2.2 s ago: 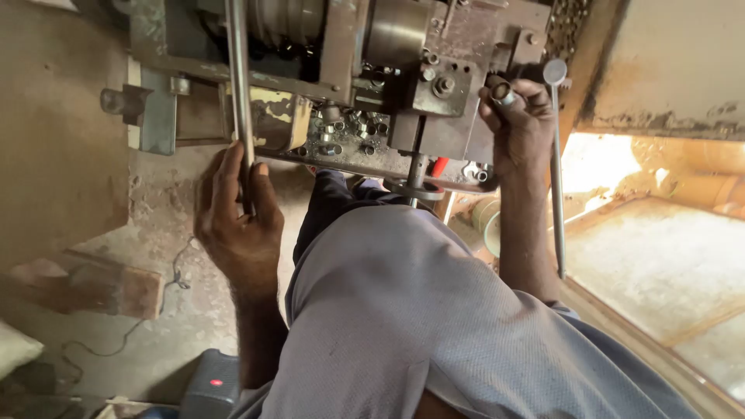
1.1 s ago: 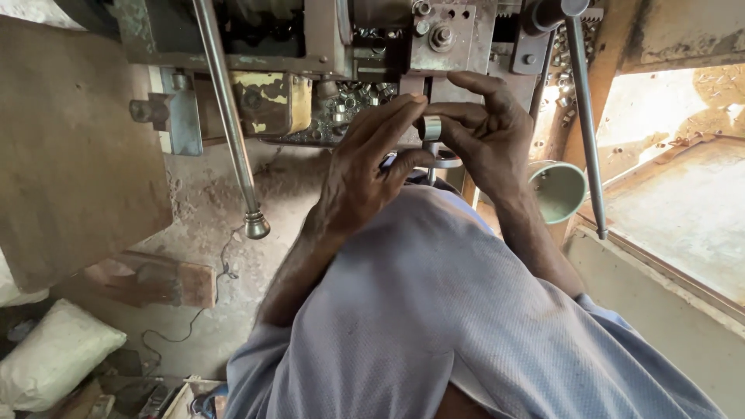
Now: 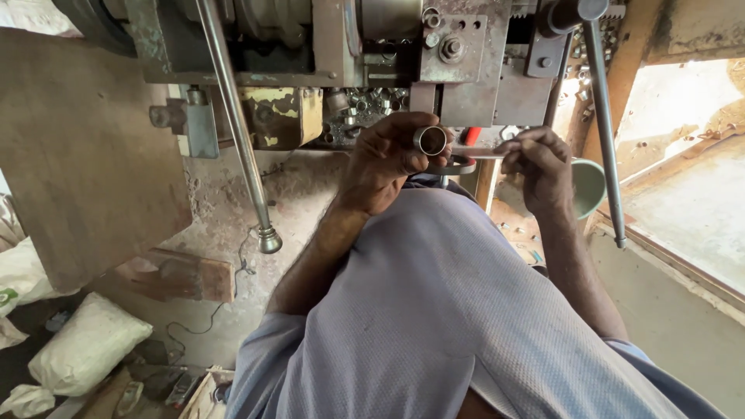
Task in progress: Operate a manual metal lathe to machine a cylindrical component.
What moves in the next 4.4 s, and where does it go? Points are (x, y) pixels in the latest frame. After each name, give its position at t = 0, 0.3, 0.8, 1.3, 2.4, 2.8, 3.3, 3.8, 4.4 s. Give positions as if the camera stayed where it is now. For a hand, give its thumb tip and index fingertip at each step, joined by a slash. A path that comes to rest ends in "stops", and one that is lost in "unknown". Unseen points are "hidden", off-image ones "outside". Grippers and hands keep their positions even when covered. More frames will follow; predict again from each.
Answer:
small shiny metal ring: (432, 141) (430, 133) (379, 164) (392, 137) (412, 155) (410, 159) (420, 160) (429, 151) (441, 141)
orange-red plastic tool handle: (473, 135) (473, 135) (486, 135) (500, 135) (473, 165) (473, 165) (468, 161) (454, 168) (444, 181)
left hand: (420, 163)/(428, 120) (410, 145)/(436, 114) (378, 184)/(367, 151) (379, 152)/(391, 117) (406, 172)/(402, 139) (400, 173)/(403, 143) (408, 175)/(407, 147) (409, 173)/(376, 104) (417, 152)/(417, 116)
right hand: (526, 141)/(522, 141) (509, 148)/(505, 148) (456, 124)/(460, 126) (487, 157)/(511, 137) (476, 168)/(498, 132) (473, 175)/(497, 140) (464, 172)/(485, 135) (486, 177)/(466, 149) (466, 173)/(422, 158)

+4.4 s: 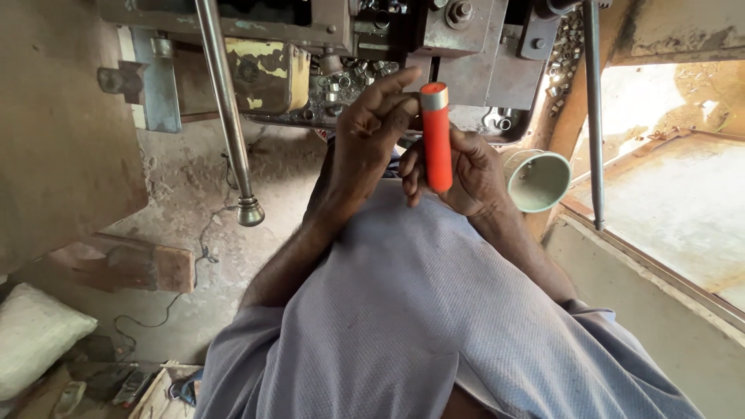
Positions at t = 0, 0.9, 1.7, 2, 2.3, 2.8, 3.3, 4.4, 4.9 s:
long steel lever with knob end: (226, 95) (226, 95) (226, 95) (226, 95) (226, 95) (226, 95) (226, 95) (207, 7) outside
small shiny metal ring: (434, 99) (427, 114) (423, 139) (428, 151) (366, 149) (365, 139) hidden hidden hidden
orange-red plastic tool handle: (436, 137) (435, 140) (462, 144) (472, 153) (593, 111) (476, 168) (455, 116) stops
left hand: (410, 109)/(411, 71) (428, 142)/(423, 99) (429, 159)/(431, 126) (434, 169)/(437, 139) (375, 158)/(376, 138) (364, 128)/(367, 134) (336, 149)/(334, 133) (280, 141)/(194, 103) (254, 125)/(171, 87)
right hand: (457, 133)/(413, 117) (461, 128)/(418, 134) (447, 158)/(460, 123) (461, 166)/(465, 136) (586, 137)/(600, 109) (477, 169)/(471, 173) (464, 162)/(463, 161) (372, 60)/(375, 40) (378, 29)/outside

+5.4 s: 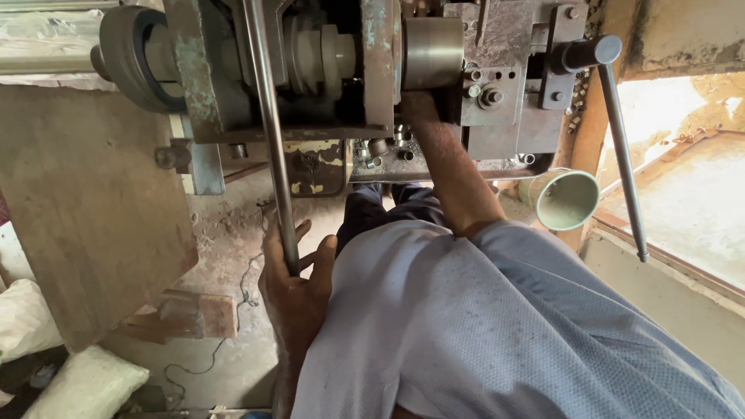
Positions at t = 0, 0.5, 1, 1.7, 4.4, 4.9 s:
long steel lever with knob end: (271, 128) (285, 162) (206, 209) (265, 147) (356, 175) (359, 174)
left hand: (329, 239)/(287, 211) (312, 240)/(295, 226) (267, 271)/(229, 264) (313, 258)/(286, 245) (351, 248)/(303, 229) (355, 248)/(306, 228)
right hand: (397, 114)/(399, 101) (410, 140)/(412, 136) (477, 206)/(469, 205) (537, 119)/(549, 120) unknown

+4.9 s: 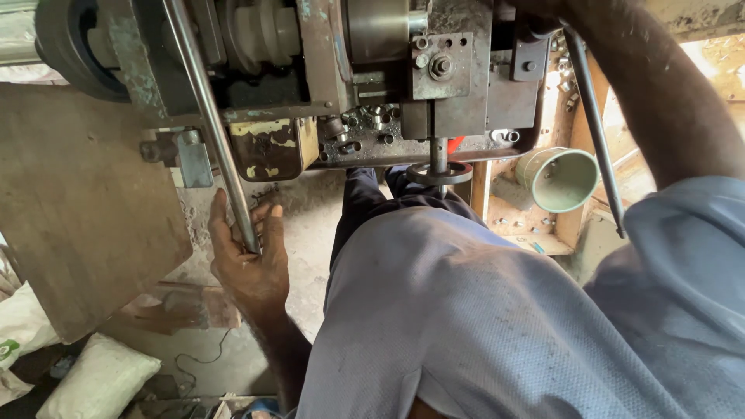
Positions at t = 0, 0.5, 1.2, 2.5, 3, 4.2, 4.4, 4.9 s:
long steel lever with knob end: (209, 116) (206, 113) (182, 139) (87, 130) (87, 130) (87, 130) (87, 130) (188, 153)
short steel rod tool: hidden (512, 3) (510, 156) hidden hidden hidden hidden hidden
left hand: (276, 211)/(223, 191) (276, 210)/(229, 188) (248, 220)/(178, 201) (170, 249)/(182, 226) (153, 240)/(170, 219) (172, 231)/(197, 214) (184, 248)/(209, 231) (198, 264)/(177, 236)

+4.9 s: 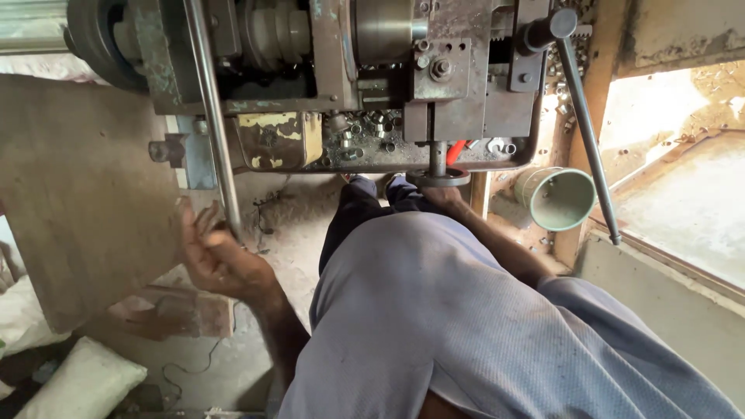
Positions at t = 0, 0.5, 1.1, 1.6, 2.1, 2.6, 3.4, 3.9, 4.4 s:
long steel lever with knob end: (214, 114) (162, 98) (150, 75) (145, 73) (142, 58) (147, 69) (139, 72) stops
left hand: (209, 235)/(189, 208) (84, 232)/(94, 207) (55, 252)/(66, 220) (31, 272)/(28, 230) (58, 271)/(0, 293) (23, 281)/(57, 222) (0, 258)/outside (9, 246)/(7, 228) (7, 237)/(16, 218)
right hand: (418, 185)/(420, 181) (411, 177)/(416, 174) (416, 173)/(424, 176) (417, 180)/(421, 181) (412, 187)/(414, 185) (413, 186)/(416, 186) (405, 191)/(411, 199) (454, 202)/(443, 207) (429, 201)/(422, 206)

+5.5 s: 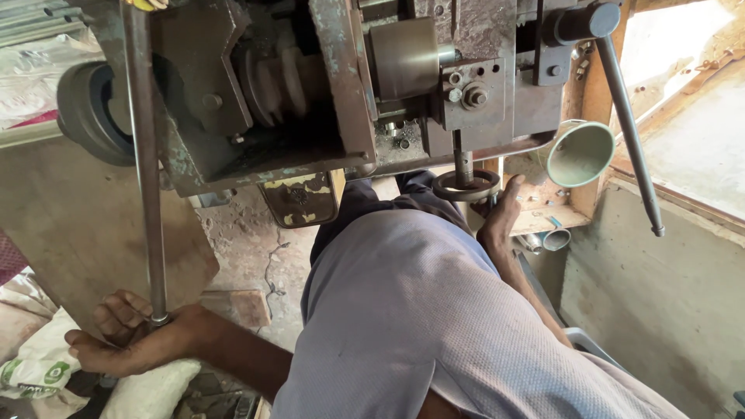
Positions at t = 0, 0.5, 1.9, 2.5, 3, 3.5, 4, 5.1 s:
long steel lever with knob end: (147, 161) (145, 156) (142, 147) (167, 154) (146, 150) (145, 150) (141, 151) (153, 151)
left hand: (77, 349)/(76, 322) (77, 344)/(68, 320) (73, 340)/(66, 312) (120, 345)/(108, 312) (78, 348)/(62, 326) (77, 346)/(63, 322) (75, 350)/(64, 324) (132, 299)/(95, 340)
right hand: (524, 179)/(483, 185) (532, 172)/(486, 181) (481, 180)/(470, 180) (461, 190)/(454, 184) (450, 186)/(450, 189) (526, 170)/(488, 187) (527, 167)/(482, 175) (460, 184)/(449, 184)

